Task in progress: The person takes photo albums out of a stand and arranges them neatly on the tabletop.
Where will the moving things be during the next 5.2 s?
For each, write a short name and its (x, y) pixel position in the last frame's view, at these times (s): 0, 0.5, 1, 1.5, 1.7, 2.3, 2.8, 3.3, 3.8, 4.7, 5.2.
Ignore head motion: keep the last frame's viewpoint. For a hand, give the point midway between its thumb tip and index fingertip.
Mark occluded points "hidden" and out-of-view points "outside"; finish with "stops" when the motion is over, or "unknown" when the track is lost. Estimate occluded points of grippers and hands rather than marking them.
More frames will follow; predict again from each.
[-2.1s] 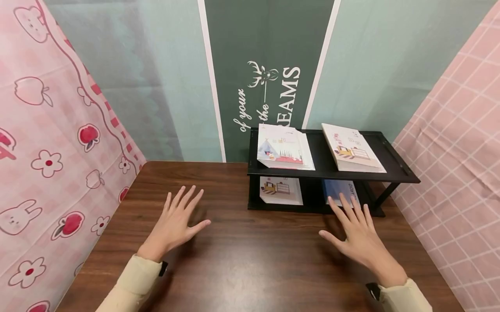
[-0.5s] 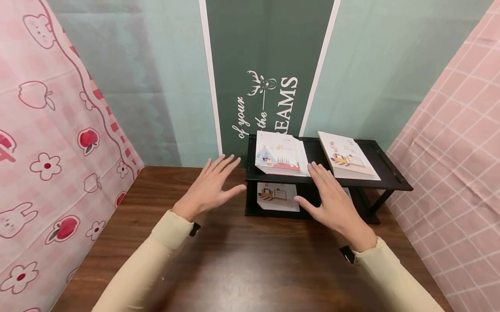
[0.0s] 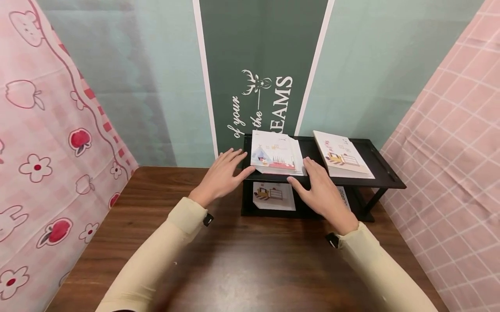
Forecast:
stack of white photo albums with blue tent cover: (276, 153) (276, 153) (277, 152) (279, 151) (279, 150) (277, 145) (270, 143) (262, 143) (251, 149) (224, 161) (207, 166)
left hand: (254, 161) (259, 158) (262, 158) (266, 156) (268, 154) (270, 147) (261, 149) (247, 152) (233, 161) (204, 175) (186, 179)
right hand: (303, 170) (303, 166) (301, 167) (302, 166) (303, 166) (301, 166) (294, 164) (290, 163) (277, 169) (250, 184) (232, 188)

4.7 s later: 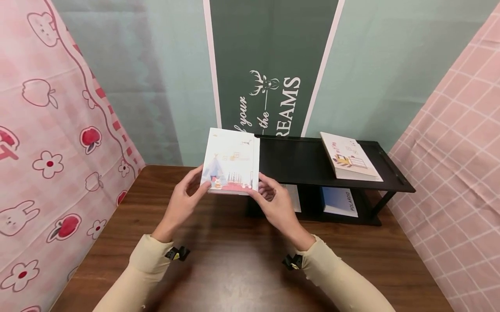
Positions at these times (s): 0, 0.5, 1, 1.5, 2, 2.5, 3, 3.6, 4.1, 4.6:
stack of white photo albums with blue tent cover: (231, 160) (215, 166) (205, 172) (202, 176) (202, 179) (203, 182) stops
left hand: (211, 174) (193, 179) (186, 183) (185, 185) (185, 186) (187, 188) stops
right hand: (257, 185) (238, 188) (227, 192) (223, 195) (222, 195) stops

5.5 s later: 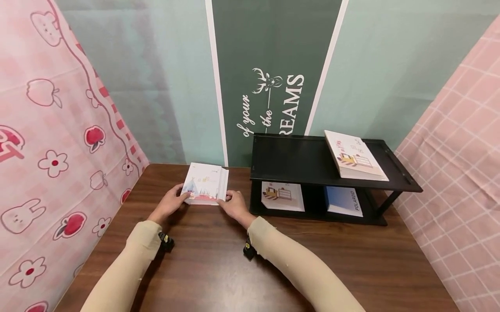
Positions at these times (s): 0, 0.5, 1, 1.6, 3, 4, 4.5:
left hand: (190, 190) (186, 184) (190, 177) (205, 172) (250, 158) (287, 159) (315, 163)
right hand: (224, 199) (222, 200) (219, 194) (230, 189) (314, 162) (382, 162) (395, 164)

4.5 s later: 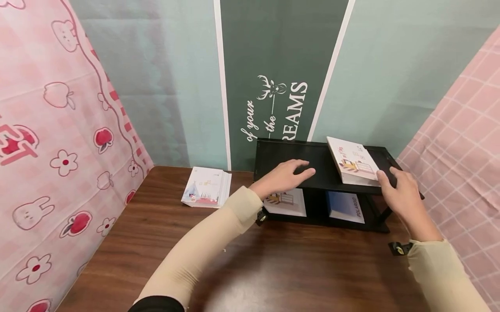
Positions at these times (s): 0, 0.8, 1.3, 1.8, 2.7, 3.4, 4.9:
stack of white photo albums with yellow furniture cover: (355, 161) (355, 161) (356, 161) (356, 160) (354, 157) (355, 158) (341, 153)
left hand: (317, 168) (338, 170) (347, 168) (350, 168) (354, 164) (352, 163) (329, 155)
right hand: (396, 170) (395, 173) (393, 174) (389, 175) (386, 174) (382, 176) (366, 169)

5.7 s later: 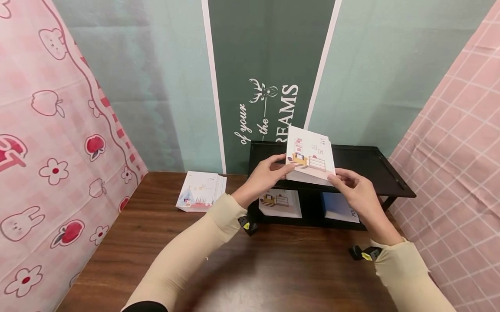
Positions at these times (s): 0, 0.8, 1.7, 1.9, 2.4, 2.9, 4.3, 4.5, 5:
stack of white photo albums with yellow furniture cover: (309, 155) (288, 163) (258, 170) (250, 173) (235, 178) (220, 186) (200, 214) (197, 219) (190, 228)
left hand: (298, 160) (274, 171) (237, 183) (229, 185) (212, 193) (196, 203) (177, 227) (175, 231) (166, 241)
right hand: (339, 174) (318, 182) (285, 192) (277, 194) (263, 200) (248, 209) (223, 236) (221, 242) (213, 253)

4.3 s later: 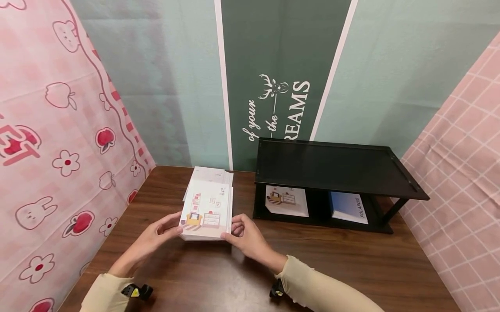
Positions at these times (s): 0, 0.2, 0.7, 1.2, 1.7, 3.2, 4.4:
stack of white photo albums with yellow furniture cover: (208, 210) (204, 215) (198, 224) (193, 232) (190, 233) stops
left hand: (185, 222) (182, 227) (174, 236) (169, 245) (166, 246) (180, 221) (245, 212)
right hand: (230, 233) (228, 239) (219, 249) (214, 257) (211, 260) (227, 245) (274, 227)

